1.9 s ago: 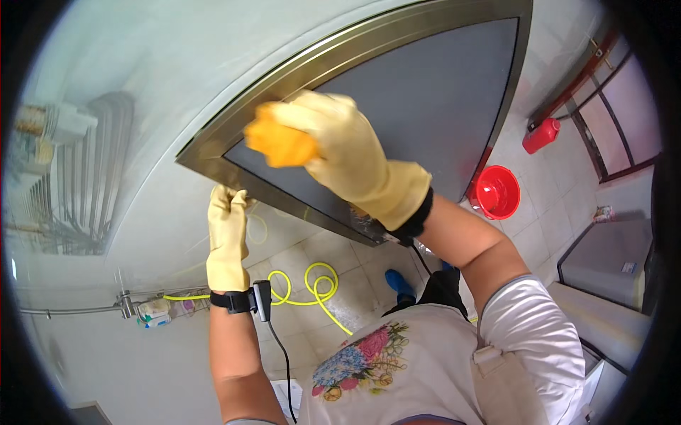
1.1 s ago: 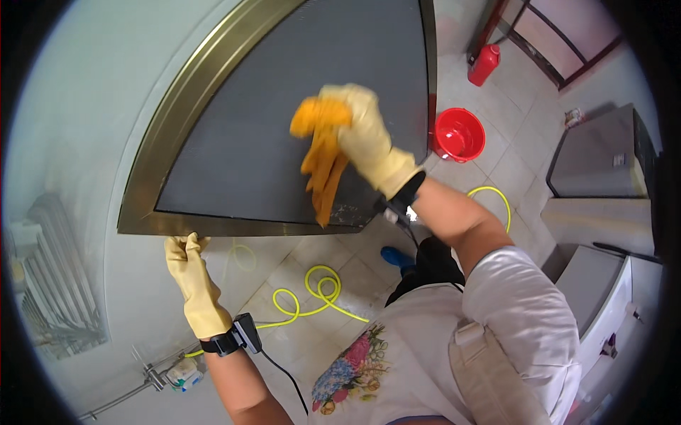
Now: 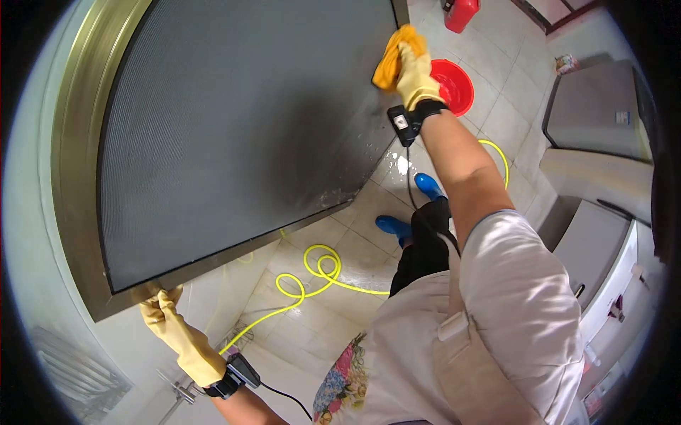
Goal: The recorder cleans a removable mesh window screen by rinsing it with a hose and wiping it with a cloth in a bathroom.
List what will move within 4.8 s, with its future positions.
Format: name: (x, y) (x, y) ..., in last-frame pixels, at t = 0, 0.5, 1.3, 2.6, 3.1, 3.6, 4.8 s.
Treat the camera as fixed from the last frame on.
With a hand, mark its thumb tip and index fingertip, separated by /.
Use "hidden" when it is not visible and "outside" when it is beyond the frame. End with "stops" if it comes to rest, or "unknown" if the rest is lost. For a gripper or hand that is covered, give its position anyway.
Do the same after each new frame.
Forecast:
orange cloth: (394, 58) (319, 181) (244, 323) (264, 414) hidden hidden (249, 411)
left hand: (158, 290)/(151, 282) (190, 291)/(186, 281) (336, 400)/(334, 397) (263, 418)/(261, 413) unknown
right hand: (402, 44)/(408, 40) (324, 166)/(327, 153) (231, 321)/(227, 310) (206, 346)/(206, 338) (207, 343)/(209, 338) stops

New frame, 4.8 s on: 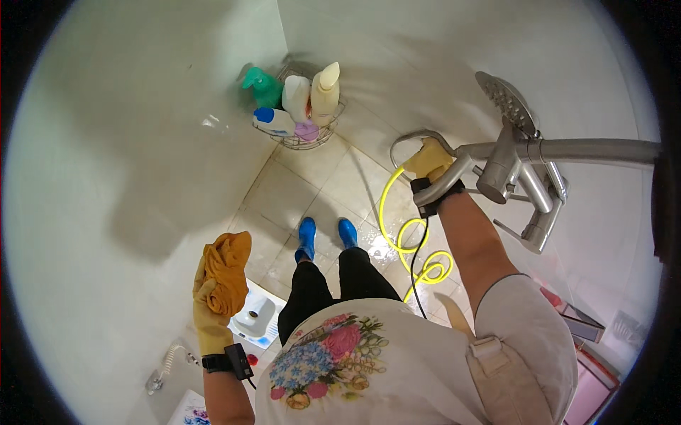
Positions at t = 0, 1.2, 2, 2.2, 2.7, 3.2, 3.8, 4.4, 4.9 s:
orange cloth: (227, 273) (202, 249) (365, 252) (408, 278) (466, 333) (475, 357) (479, 384) (500, 386) (508, 380)
left hand: (212, 283)/(209, 256) (193, 243)/(200, 221) (386, 252)/(391, 243) (428, 279)/(429, 270) (477, 331)/(475, 325) (483, 357)/(481, 354) (485, 384)/(487, 376) (505, 390)/(506, 377) (513, 381)/(509, 375)
right hand: (423, 157)/(422, 156) (415, 143)/(412, 142) (351, 357)/(349, 356) (351, 356)/(346, 354) (382, 397)/(378, 394) (384, 408)/(379, 406) (446, 404)/(444, 402) (468, 392)/(464, 392) (489, 364)/(487, 363)

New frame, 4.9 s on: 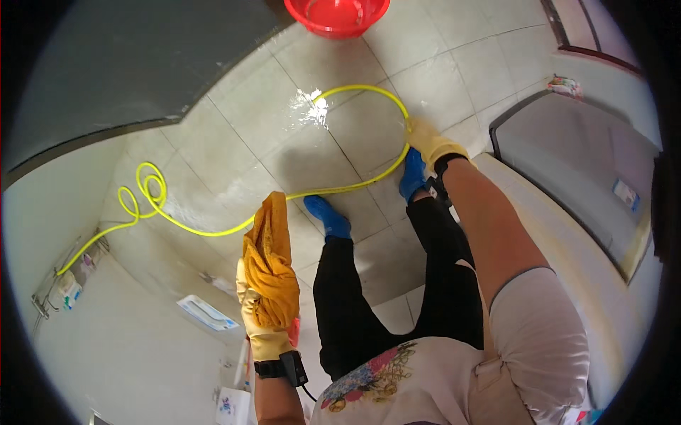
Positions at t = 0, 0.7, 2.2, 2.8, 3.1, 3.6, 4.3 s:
orange cloth: (271, 266) (286, 273) (259, 274) (290, 265) (311, 274) (248, 132) (208, 87)
yellow hose: (218, 234) (256, 216) (163, 168) (178, 150) (196, 142) (209, 139) (223, 135)
red plastic bucket: (336, 14) (336, 14) (336, 14) (336, 14) (336, 14) (336, 14) (304, 35)
left hand: (257, 275)/(261, 254) (273, 294)/(266, 264) (259, 223)/(262, 149) (348, 174)/(309, 165) (365, 164)/(325, 184) (315, 143)/(296, 180) (250, 69)/(252, 114)
right hand: (403, 126)/(407, 120) (384, 135)/(388, 130) outside outside outside/(286, 3) outside/(223, 31) (341, 19)/(338, 18)

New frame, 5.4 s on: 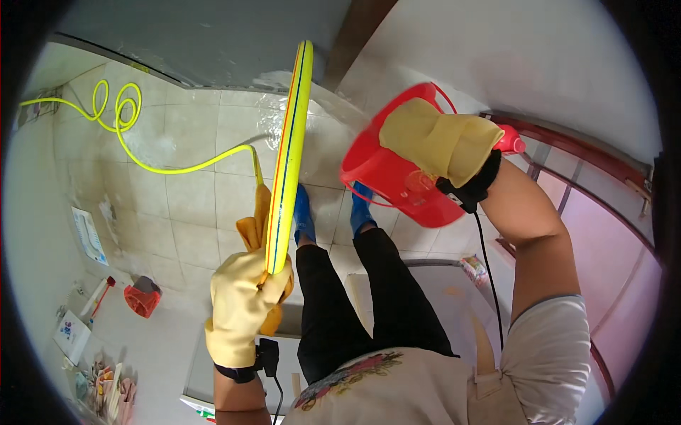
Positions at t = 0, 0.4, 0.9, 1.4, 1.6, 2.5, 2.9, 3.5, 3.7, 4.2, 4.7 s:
orange cloth: (257, 228) (273, 214) (281, 228) (248, 289) (245, 305) (218, 323) (217, 329) (229, 345) (257, 372) (256, 381) (227, 382)
yellow hose: (245, 147) (248, 141) (255, 136) (208, 186) (195, 218) (166, 325) (164, 345) (167, 355) (174, 378) (165, 400) (156, 400)
red plastic bucket: (402, 165) (411, 147) (398, 133) (386, 172) stops
left hand: (291, 262)/(284, 269) (296, 246)/(291, 241) (302, 260)/(297, 260) (281, 321)/(271, 326) (275, 332)/(269, 334) (247, 338)/(242, 326) (245, 343)/(239, 330) (253, 355)/(246, 340) (260, 362)/(252, 349) (251, 374)/(241, 357) (216, 377)/(208, 359)
right hand: (401, 144)/(392, 140) (428, 157)/(426, 155) (390, 169)/(394, 165) (371, 104)/(329, 109) (373, 93)/(312, 104) (463, 108)/(462, 190) (597, 155)/(535, 259) (608, 146)/(558, 219) unknown

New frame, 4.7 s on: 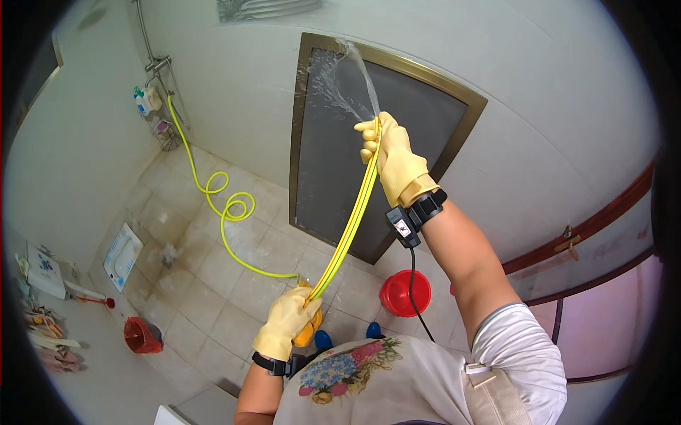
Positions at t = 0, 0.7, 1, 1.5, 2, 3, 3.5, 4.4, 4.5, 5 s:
orange cloth: (309, 327) (312, 355) (319, 345) (315, 346) (308, 302) (314, 302) (315, 302) (312, 308) stops
yellow hose: (282, 276) (293, 281) (290, 282) (287, 273) (297, 264) (300, 259) (300, 262) (299, 265) stops
left hand: (320, 301)/(315, 297) (327, 333)/(321, 332) (331, 322)/(324, 321) (327, 322)/(321, 322) (335, 313)/(330, 314) (342, 309)/(339, 310) (343, 308)/(340, 309) (341, 319)/(338, 318) stops
right hand: (381, 115)/(359, 129) (385, 206)/(372, 219) (379, 162)/(364, 178) (367, 179)/(356, 194) (366, 192)/(358, 204) (352, 198)/(348, 210) (381, 193)/(373, 206) (392, 226)/(384, 236) (400, 237)/(391, 243) (396, 220)/(388, 229)

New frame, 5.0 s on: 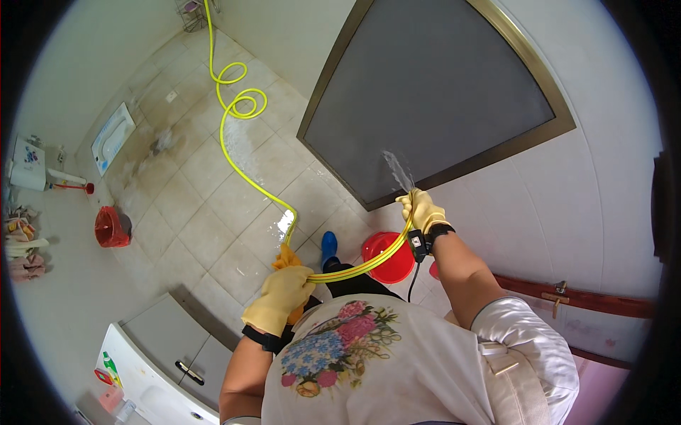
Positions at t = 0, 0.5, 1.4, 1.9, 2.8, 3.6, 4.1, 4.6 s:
orange cloth: (285, 259) (287, 260) (284, 257) (276, 259) (289, 274) (305, 258) (321, 244) (323, 237)
yellow hose: (287, 207) (290, 207) (293, 203) (290, 203) (288, 196) (320, 175) (337, 173) (338, 170)
left hand: (313, 284)/(312, 278) (314, 286)/(312, 280) (308, 282)/(307, 276) (301, 281)/(301, 277) (300, 253)/(297, 241) (314, 227)/(309, 221) (335, 217)/(327, 208) (341, 216)/(338, 206)
right hand: (414, 191)/(402, 197) (412, 206)/(400, 212) (397, 202)/(386, 209) (376, 167)/(366, 182) (426, 108)/(403, 108) (435, 91)/(423, 85) (464, 110)/(445, 103) (483, 126)/(464, 125)

